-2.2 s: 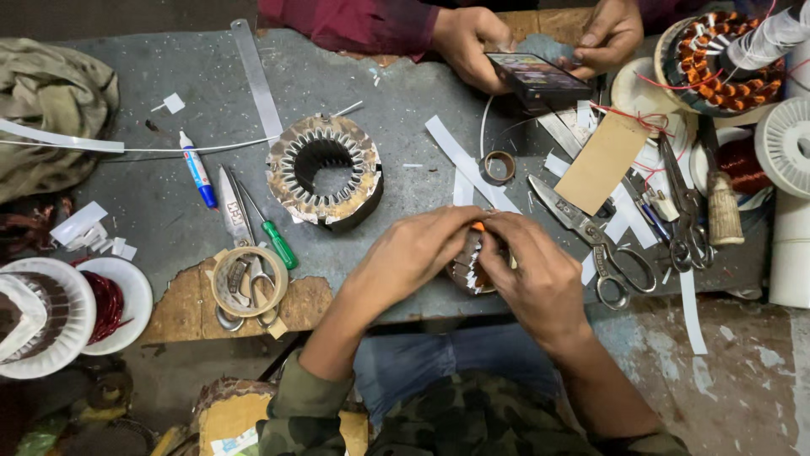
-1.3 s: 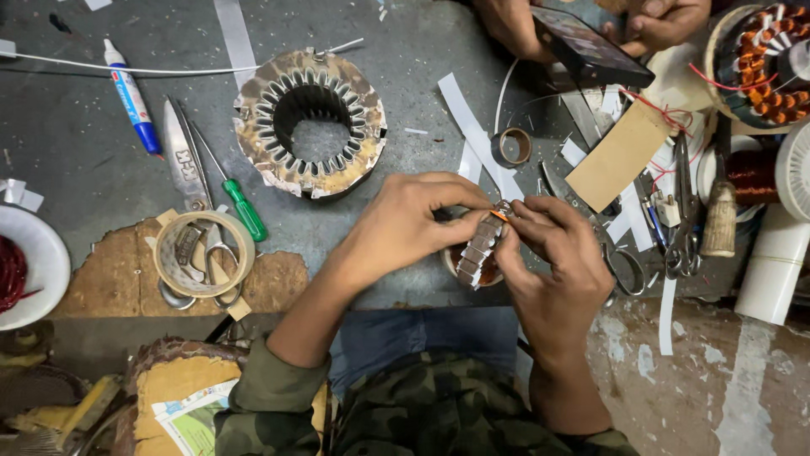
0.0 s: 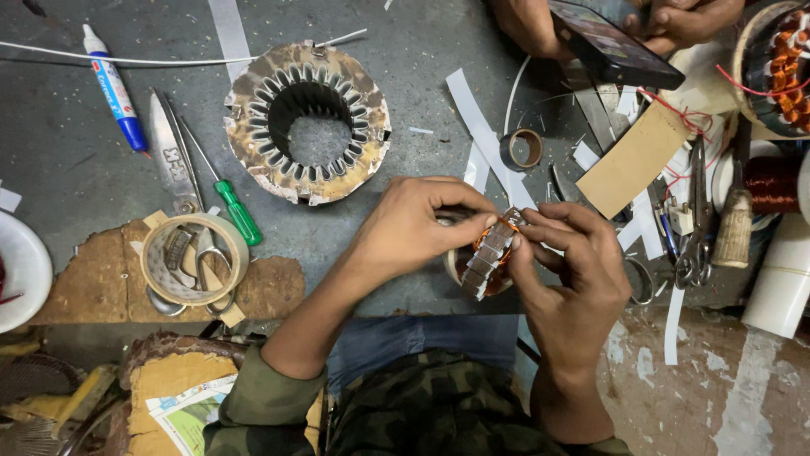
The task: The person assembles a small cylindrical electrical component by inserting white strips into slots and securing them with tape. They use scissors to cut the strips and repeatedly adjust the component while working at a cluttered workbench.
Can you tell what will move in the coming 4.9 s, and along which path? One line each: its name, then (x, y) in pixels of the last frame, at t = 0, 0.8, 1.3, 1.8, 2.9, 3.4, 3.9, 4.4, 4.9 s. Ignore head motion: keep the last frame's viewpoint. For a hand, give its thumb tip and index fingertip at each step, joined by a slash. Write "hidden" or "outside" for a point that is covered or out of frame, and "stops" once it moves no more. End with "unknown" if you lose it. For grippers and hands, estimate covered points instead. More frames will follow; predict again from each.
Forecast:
small copper-wound stator with shaft: (490, 255) (491, 268) (496, 271) (483, 284) (544, 279) stops
large steel scissors: (610, 243) (610, 243) (610, 243) (610, 243) (668, 315) (603, 372) (604, 352) (629, 350) (625, 365)
white insulation paper strip: (630, 233) (630, 233) (630, 233) (630, 233) hidden (624, 290) (635, 281) (620, 260) (620, 260)
small white paper piece: hidden hidden hidden hidden hidden hidden hidden (717, 350) (734, 362)
left hand: (489, 221)/(494, 209) (483, 243)/(486, 231) (494, 255)/(501, 240) (501, 289)/(504, 268) (669, 380)/(678, 361) (691, 362)/(678, 330) (694, 352)/(681, 317) (721, 354)/(716, 331) (737, 369)/(727, 336)
right hand: (516, 236)/(531, 227) (525, 253)/(537, 249) (533, 269)/(546, 253) (558, 323)/(568, 305) (735, 431)/(771, 383) (645, 430)/(630, 373) (624, 414)/(628, 358) (642, 396)/(652, 346) (628, 417)/(647, 358)

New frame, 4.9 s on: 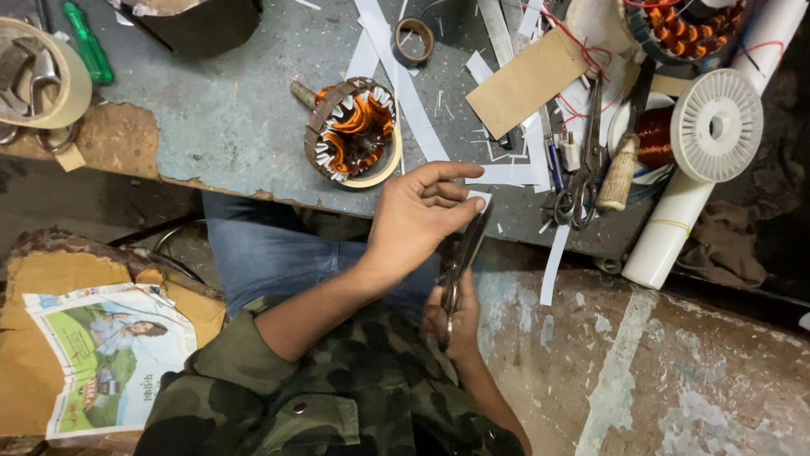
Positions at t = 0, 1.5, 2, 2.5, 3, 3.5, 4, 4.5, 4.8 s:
small copper-wound stator with shaft: (351, 129) (351, 129) (351, 129) (351, 129) (351, 129) (336, 110) (334, 115) (325, 101) (340, 114)
large steel scissors: (458, 269) (430, 121) stops
small white paper piece: (480, 200) (325, 213) (336, 218) (345, 224) (361, 143) (345, 132) (367, 114) (310, 133) (342, 147)
left hand: (479, 205)/(478, 173) (315, 216)/(328, 200) (304, 219)/(307, 206) (312, 226)/(314, 171) (251, 129)/(207, 56) (277, 160)/(312, 25) (297, 165)/(271, 17) (298, 147)/outside (302, 171)/(277, 36)
right hand: (423, 296)/(460, 246) (445, 158)/(454, 139) (348, 224)/(349, 207) (359, 228)/(367, 217) (371, 148)/(371, 143) (354, 140)/(355, 130) (372, 121)/(375, 111) (323, 141)/(322, 128) (353, 147)/(352, 138)

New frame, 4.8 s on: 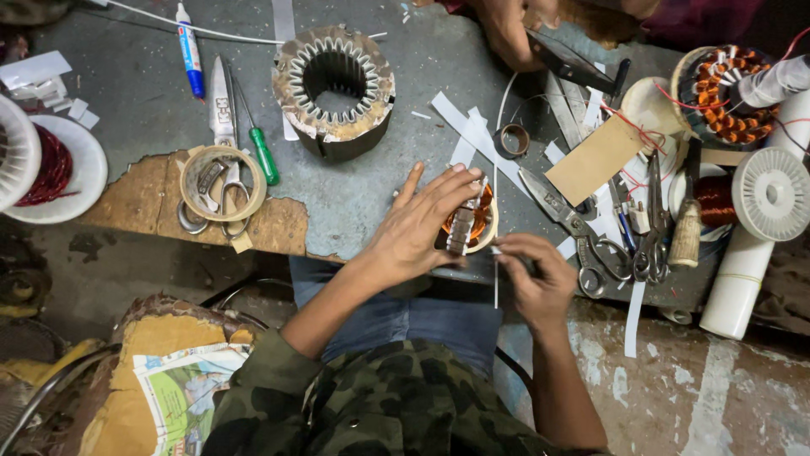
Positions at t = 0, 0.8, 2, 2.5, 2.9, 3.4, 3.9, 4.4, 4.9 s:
small copper-wound stator with shaft: (466, 215) (454, 201) (454, 193) (466, 181) (468, 178) (461, 183) (456, 198) (459, 204) (457, 209)
small white paper piece: (495, 251) (469, 203) hidden hidden hidden hidden hidden hidden hidden
left hand: (465, 272)/(473, 184) (435, 206)/(435, 189) (432, 196)/(434, 180) (438, 182)/(440, 170) (441, 182)/(445, 169) (436, 190)/(438, 174) (430, 203)/(434, 187) (440, 206)/(448, 192) (436, 209)/(441, 194)
right hand: (502, 250)/(506, 245) (482, 205)/(487, 194) (486, 190)/(491, 180) (499, 181)/(505, 175) (498, 184)/(503, 174) (495, 188)/(495, 178) (490, 203)/(489, 188) (473, 217)/(484, 198) (468, 213)/(477, 204)

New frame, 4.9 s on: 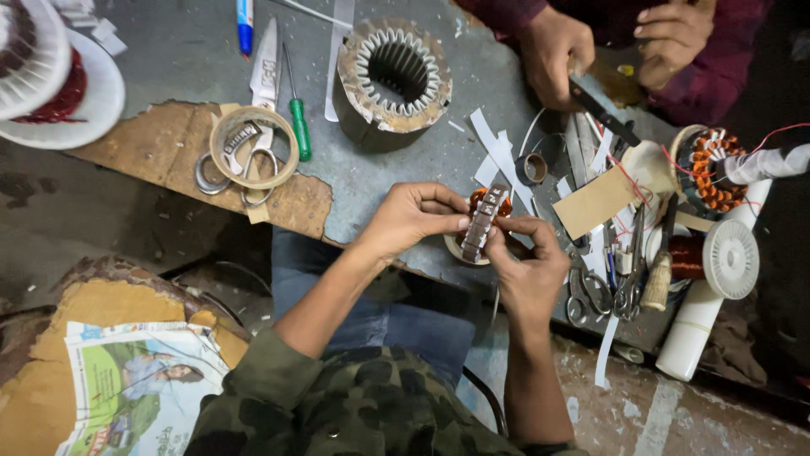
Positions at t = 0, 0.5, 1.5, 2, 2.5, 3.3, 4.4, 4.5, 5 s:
small copper-wound stator with shaft: (482, 224) (483, 232) (488, 278) (487, 270) (489, 261) (483, 258) (478, 244) (504, 253) (512, 246)
left hand: (462, 221)/(466, 208) (396, 228)/(393, 204) (479, 271)/(492, 245) (481, 257)/(491, 247) (490, 258)/(507, 226) (481, 238)/(492, 221) (487, 254)/(508, 201) (500, 249)/(515, 216) (488, 229)/(493, 220)
right hand: (493, 230)/(502, 224) (459, 267)/(505, 184) (510, 301)/(523, 287) (507, 247)/(507, 233) (536, 282)/(532, 269) (520, 221)/(519, 205) (528, 299)/(536, 272) (560, 313)/(566, 287) (535, 312)/(538, 300)

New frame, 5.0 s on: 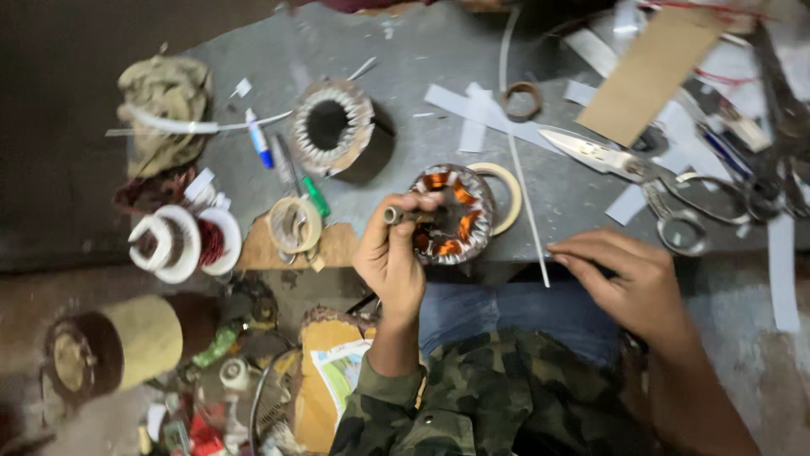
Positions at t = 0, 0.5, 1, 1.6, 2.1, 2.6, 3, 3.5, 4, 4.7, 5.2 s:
small copper-wound stator with shaft: (449, 214) (420, 234) (398, 222) (399, 220) (392, 222) (370, 239) (408, 215) (400, 218) (387, 231) (380, 241) (388, 241)
left hand: (404, 215)/(414, 202) (390, 225)/(403, 210) (389, 215)/(398, 195) (392, 256)/(389, 238) (394, 264)/(390, 240) (370, 257)/(351, 237) (396, 227)/(387, 217) (371, 223)/(364, 221) (361, 238)/(359, 220) (368, 254)/(361, 237) (364, 262)/(364, 243)
right hand: (563, 257)/(557, 244) (533, 269)/(523, 258) (460, 262)/(452, 249) (433, 243)/(405, 231) (433, 247)/(397, 236) (434, 234)/(419, 209) (483, 214)/(478, 191) (424, 212)/(424, 195) (405, 232)/(407, 212) (396, 248)/(398, 230) (417, 244)/(419, 227)

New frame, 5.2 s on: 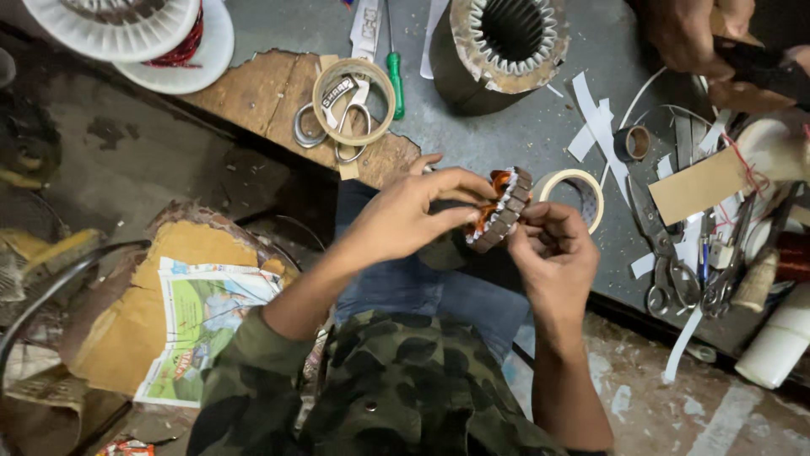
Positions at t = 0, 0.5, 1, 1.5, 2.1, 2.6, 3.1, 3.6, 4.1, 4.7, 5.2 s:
small copper-wound stator with shaft: (500, 209) (505, 206) (500, 208) (491, 203) (488, 177) (483, 181) (484, 184) (485, 188) (474, 190) (478, 190) (497, 170)
left hand: (475, 219)/(486, 198) (482, 212)/(493, 196) (480, 211)/(479, 204) (471, 195)/(472, 171) (486, 157)/(488, 151) (480, 161)/(485, 153) (474, 157)/(494, 146) (471, 159)/(490, 139) (425, 188)/(433, 179) (428, 201)/(446, 173) (452, 203)/(471, 155)
right hand: (513, 226)/(529, 211) (514, 236)/(529, 215) (508, 235)/(518, 224) (520, 203)/(520, 159) (512, 179)/(503, 173) (499, 188)/(506, 179) (504, 188)/(523, 174) (510, 197)/(528, 184) (459, 220)/(477, 211) (476, 228)/(484, 218) (522, 228)/(537, 212)

